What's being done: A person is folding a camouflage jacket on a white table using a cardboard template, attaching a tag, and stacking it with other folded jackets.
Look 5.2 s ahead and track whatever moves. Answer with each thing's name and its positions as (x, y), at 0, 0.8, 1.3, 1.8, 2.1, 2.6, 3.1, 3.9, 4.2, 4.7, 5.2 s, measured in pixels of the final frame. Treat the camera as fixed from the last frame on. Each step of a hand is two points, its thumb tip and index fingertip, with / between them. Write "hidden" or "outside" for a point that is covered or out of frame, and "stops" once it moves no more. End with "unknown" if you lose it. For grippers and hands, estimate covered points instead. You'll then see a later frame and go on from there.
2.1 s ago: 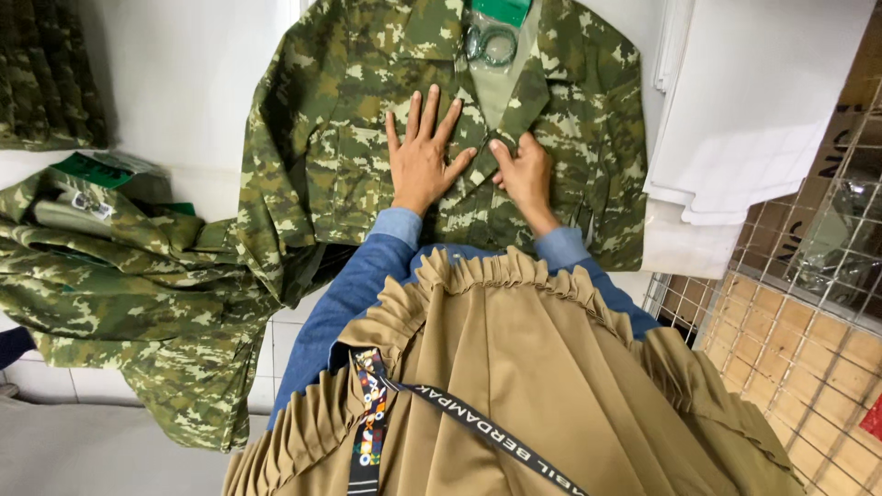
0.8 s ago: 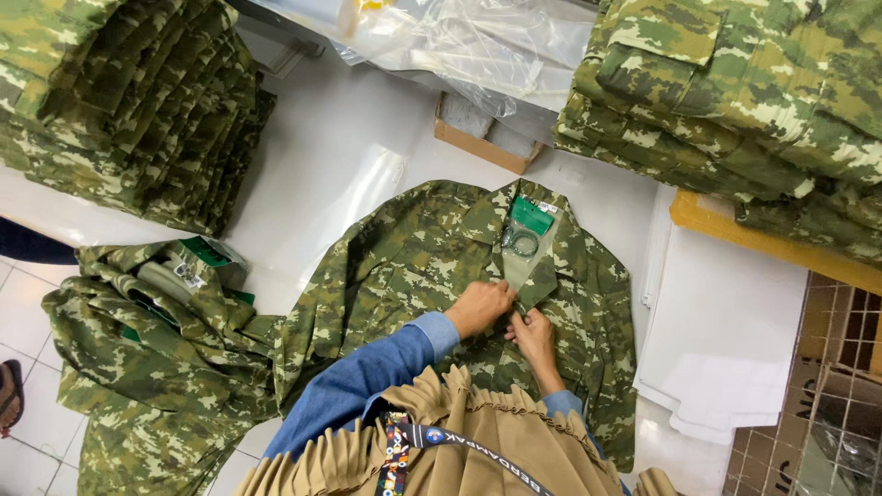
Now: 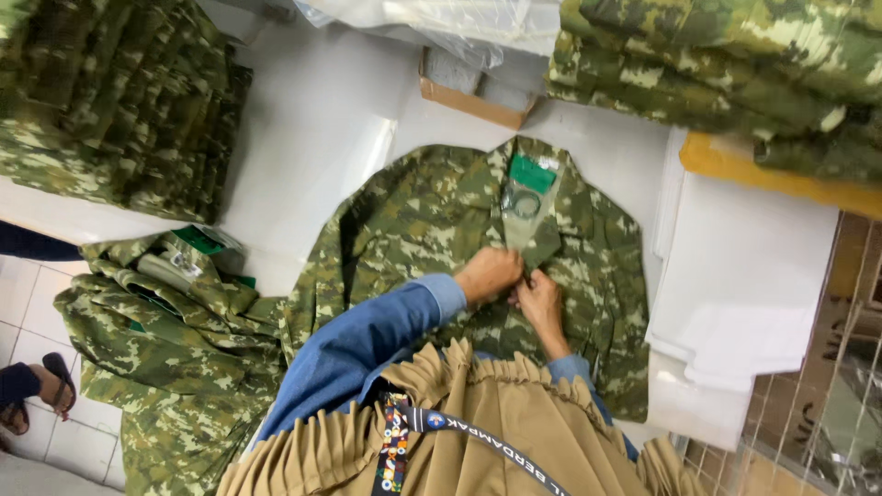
camouflage jacket: (482, 282) (484, 269) (487, 267) (489, 266) (487, 266) (482, 268) (480, 271) (472, 274) (472, 274) (478, 269) (480, 263)
left hand: (508, 273)/(512, 271) (508, 262)/(507, 262) (523, 263)/(521, 261) (514, 253)/(521, 247) (497, 280)/(494, 248) (497, 282)/(491, 250) (493, 284)/(488, 250) (487, 280)/(484, 253) (487, 280)/(486, 255) (492, 277)/(486, 253) (509, 266)/(500, 258)
right hand: (517, 280)/(519, 293) (523, 263)/(523, 271) (526, 264)/(523, 275) (528, 266)/(528, 271) (516, 265)/(540, 235) (506, 262)/(506, 263) (501, 263)/(501, 264) (487, 255)/(490, 251) (491, 257)/(493, 256) (530, 255)/(512, 255) (528, 223)/(527, 214)

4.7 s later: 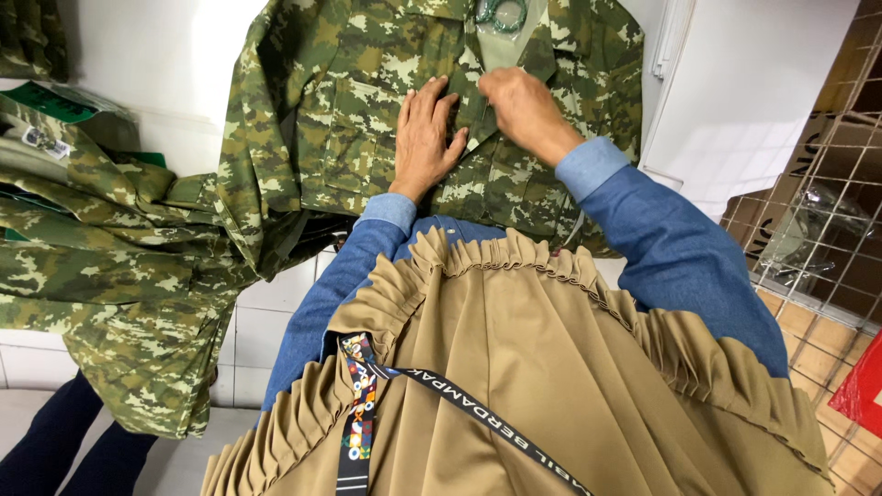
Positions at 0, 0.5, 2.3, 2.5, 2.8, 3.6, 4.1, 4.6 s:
camouflage jacket: (448, 124) (450, 114) outside (465, 19) (333, 50) (423, 74) (398, 65) (399, 73)
left hand: (466, 131)/(458, 101) (484, 116)/(474, 107) unknown
right hand: (508, 101)/(486, 103) (509, 53)/(508, 38) (727, 50)/(732, 53) (314, 206)/(302, 192) (485, 19)/outside (603, 219)/(634, 226) (610, 221)/(616, 235) (613, 235)/(620, 237)

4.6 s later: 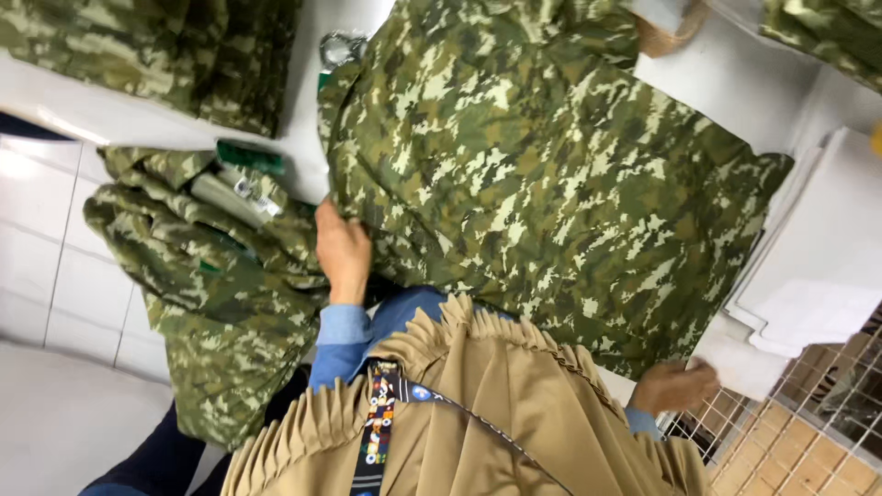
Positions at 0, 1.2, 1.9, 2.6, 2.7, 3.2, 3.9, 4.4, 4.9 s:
camouflage jacket: (537, 193) (492, 123) (541, 156) (479, 160) (458, 166) (477, 145) (614, 169) stops
white cardboard template: (820, 241) (820, 241) (820, 241) (820, 241) (820, 241) (800, 121) (683, 142) (629, 208) (515, 142)
left hand: (346, 219)/(326, 205) (322, 163)/(313, 190) (468, 141)/(457, 110) (382, 146)/(364, 116) (373, 159)/(350, 131) (529, 222)/(520, 187) (590, 238)/(584, 237) (542, 186)/(553, 205) (434, 208)/(403, 185)
right hand: (689, 360)/(696, 364) outside (501, 179)/(512, 142) (641, 145)/(671, 112) (615, 125)/(644, 88) (692, 151)/(743, 119) (621, 158)/(646, 120) (693, 242)/(693, 228) (587, 182)/(597, 176)

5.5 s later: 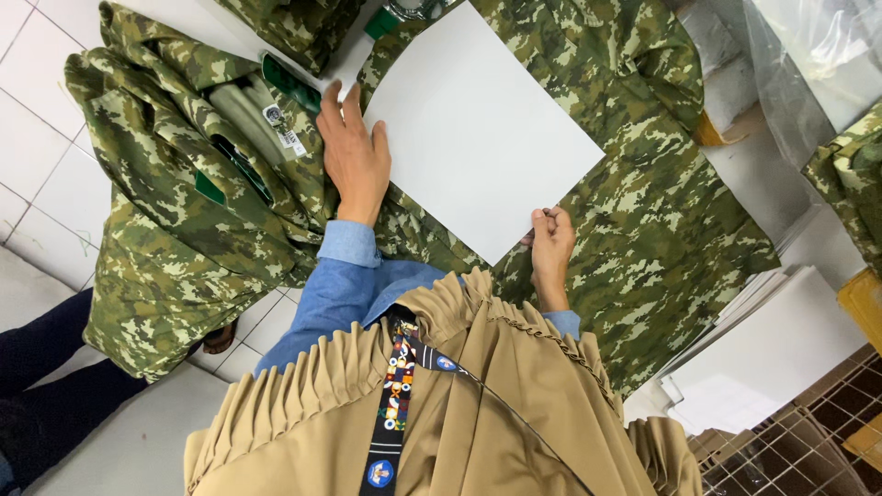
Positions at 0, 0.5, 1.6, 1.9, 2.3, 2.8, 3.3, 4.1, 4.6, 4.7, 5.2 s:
camouflage jacket: (579, 186) (579, 186) (579, 186) (579, 186) (579, 186) (581, 205) (565, 215) (557, 234) (556, 242) (563, 228) (568, 240)
white cardboard template: (478, 131) (486, 138) (483, 148) (486, 145) (489, 142) (481, 142) (465, 134) (419, 126) (412, 120) (419, 106) (412, 127)
left hand: (377, 129)/(358, 94) (437, 114)/(420, 67) (499, 168)/(490, 115) (498, 170)/(493, 118) (498, 173)/(496, 121) (492, 173)/(493, 121) (494, 170)/(494, 117) (451, 128)/(452, 102) (452, 133)/(441, 137) (456, 131)/(444, 134) (547, 210)/(546, 155)
right hand: (540, 219)/(542, 219) (534, 212)/(533, 222) (527, 226)/(532, 221) (512, 245)/(535, 219) (512, 248)/(534, 219) (677, 114)/(713, 105) (565, 219)/(574, 253) (459, 237)/(458, 234) (452, 169)/(464, 128) (440, 228)/(452, 186) (587, 252)/(577, 237)

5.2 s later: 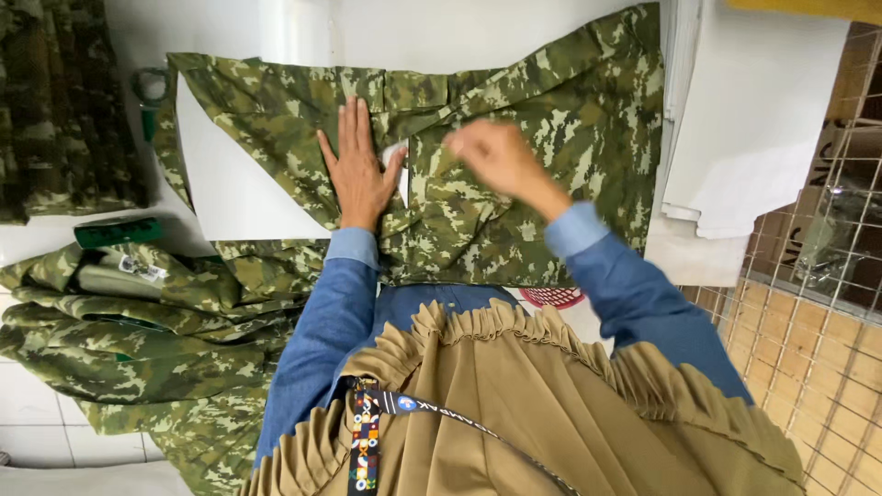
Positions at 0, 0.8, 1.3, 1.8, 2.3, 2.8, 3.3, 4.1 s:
camouflage jacket: (434, 165) (441, 183) (441, 178) (437, 177) (436, 190) (436, 203) (437, 190) (437, 184)
left hand: (405, 154)/(363, 111) (384, 158)/(384, 153) (389, 152)/(376, 164) (385, 154)/(371, 164) (357, 201)/(370, 157) (320, 234)/(323, 196) (307, 194)/(285, 212) (313, 205)/(292, 213)
right hand: (457, 162)/(444, 156) (412, 180)/(414, 172) (495, 150)/(503, 107) (548, 127)/(573, 91) (546, 256)/(548, 245) (593, 355)/(584, 318) (567, 185)/(559, 170) (485, 157)/(502, 121)

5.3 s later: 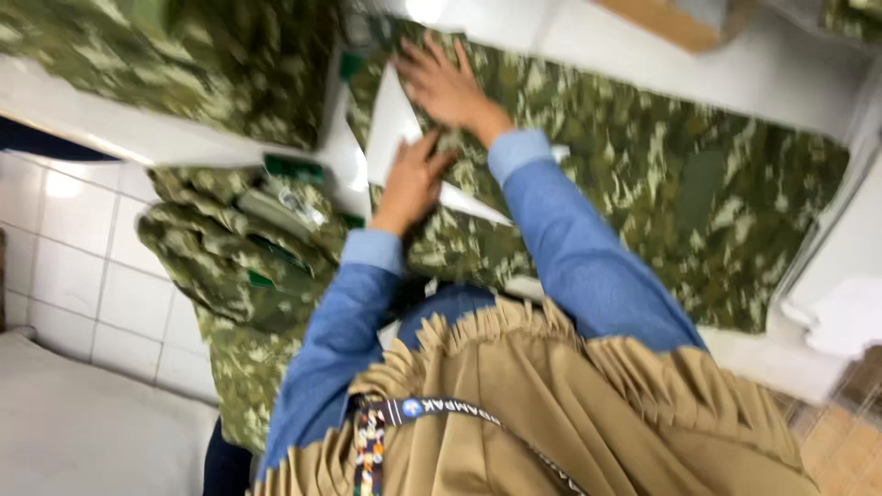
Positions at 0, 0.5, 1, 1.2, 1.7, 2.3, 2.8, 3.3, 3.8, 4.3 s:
camouflage jacket: (586, 172) (590, 190) (581, 191) (581, 190) (578, 162) (576, 157) (580, 180) (586, 170) (566, 177) (566, 172)
left hand: (440, 179)/(459, 151) (396, 175)/(446, 158) (431, 172)/(441, 159) (435, 152)/(438, 142) (423, 159)/(432, 142) (409, 166)/(412, 151) (534, 212)/(545, 191) (499, 190)/(516, 187) (490, 188)/(504, 181) (504, 171)/(511, 169)
right hand: (391, 84)/(372, 50) (457, 302)/(478, 291) (480, 315)/(470, 303) (605, 168)/(587, 163) (610, 116)/(585, 155) (512, 186)/(538, 201) (553, 234)/(570, 228) (737, 258)/(752, 258) (733, 240)/(751, 244) (741, 221)/(770, 210)

